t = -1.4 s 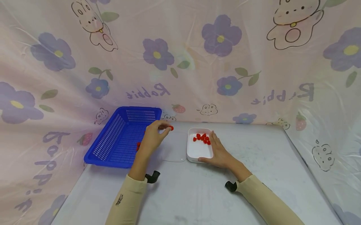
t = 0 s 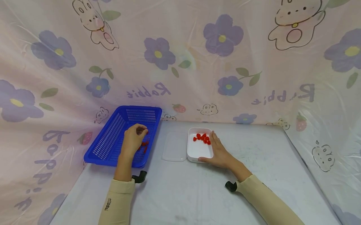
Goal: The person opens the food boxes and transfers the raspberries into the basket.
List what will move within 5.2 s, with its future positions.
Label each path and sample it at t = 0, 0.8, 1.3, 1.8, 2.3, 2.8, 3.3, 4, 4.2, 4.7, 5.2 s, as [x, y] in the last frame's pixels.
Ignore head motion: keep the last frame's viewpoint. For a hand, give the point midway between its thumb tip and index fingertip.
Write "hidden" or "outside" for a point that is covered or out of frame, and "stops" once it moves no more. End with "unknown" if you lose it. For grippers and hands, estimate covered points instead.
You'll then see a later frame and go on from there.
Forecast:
red raspberry: [195, 139] [195, 139] [195, 139] [195, 139] [195, 139] [195, 138] [195, 138] [195, 136] [194, 135] [187, 133] [177, 130]
left hand: [147, 130] [173, 131] [188, 134] [193, 137] [196, 138] [197, 139] [196, 138] [197, 137] [196, 136] [188, 134] [178, 131]

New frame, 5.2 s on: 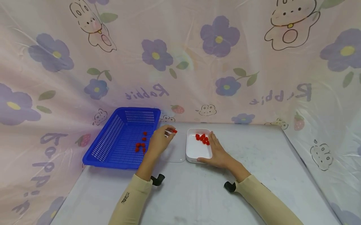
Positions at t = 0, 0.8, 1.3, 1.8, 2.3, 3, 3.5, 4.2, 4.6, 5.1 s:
red raspberry: [175, 131] [153, 127] [146, 130] hidden hidden hidden hidden hidden hidden hidden
left hand: [176, 132] [154, 128] [145, 130] [144, 131] [160, 130] [187, 135] [197, 137] [201, 139] stops

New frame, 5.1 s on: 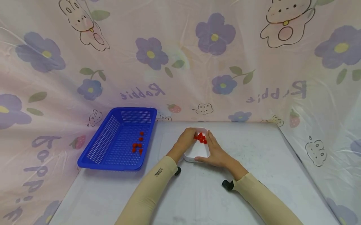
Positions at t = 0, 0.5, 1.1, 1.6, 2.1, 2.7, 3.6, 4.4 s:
red raspberry: [199, 137] [197, 137] [194, 136] [186, 135] [173, 133] [153, 133] [134, 135] hidden
left hand: [199, 139] [200, 140] [197, 138] [188, 136] [174, 134] [154, 133] [134, 135] [149, 134]

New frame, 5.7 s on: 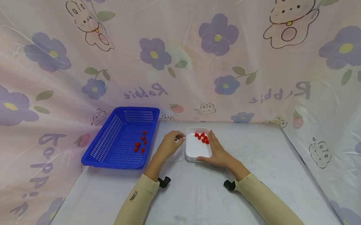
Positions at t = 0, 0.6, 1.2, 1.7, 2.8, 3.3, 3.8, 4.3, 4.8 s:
red raspberry: [196, 134] [196, 134] [196, 134] [196, 134] [196, 135] [195, 135] [193, 133] [186, 132] [176, 129]
left hand: [186, 139] [192, 139] [197, 138] [198, 136] [197, 137] [197, 137] [195, 134] [188, 133] [178, 130]

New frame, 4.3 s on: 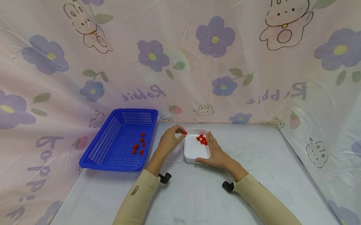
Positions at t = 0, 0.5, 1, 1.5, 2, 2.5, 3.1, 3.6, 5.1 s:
red raspberry: [184, 133] [175, 131] [159, 127] [142, 126] [131, 126] [126, 132] [120, 138] [115, 143] [115, 143]
left hand: [187, 134] [176, 131] [161, 128] [142, 127] [130, 127] [126, 132] [132, 133] [151, 135] [197, 138]

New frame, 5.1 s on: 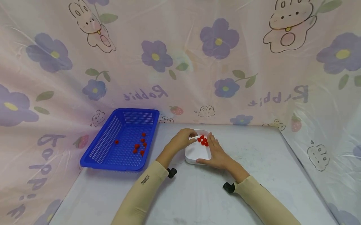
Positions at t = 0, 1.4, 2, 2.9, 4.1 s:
red raspberry: [199, 140] [199, 140] [198, 141] [199, 140] [185, 139]
left hand: [198, 139] [202, 138] [202, 141] [202, 142] [188, 140]

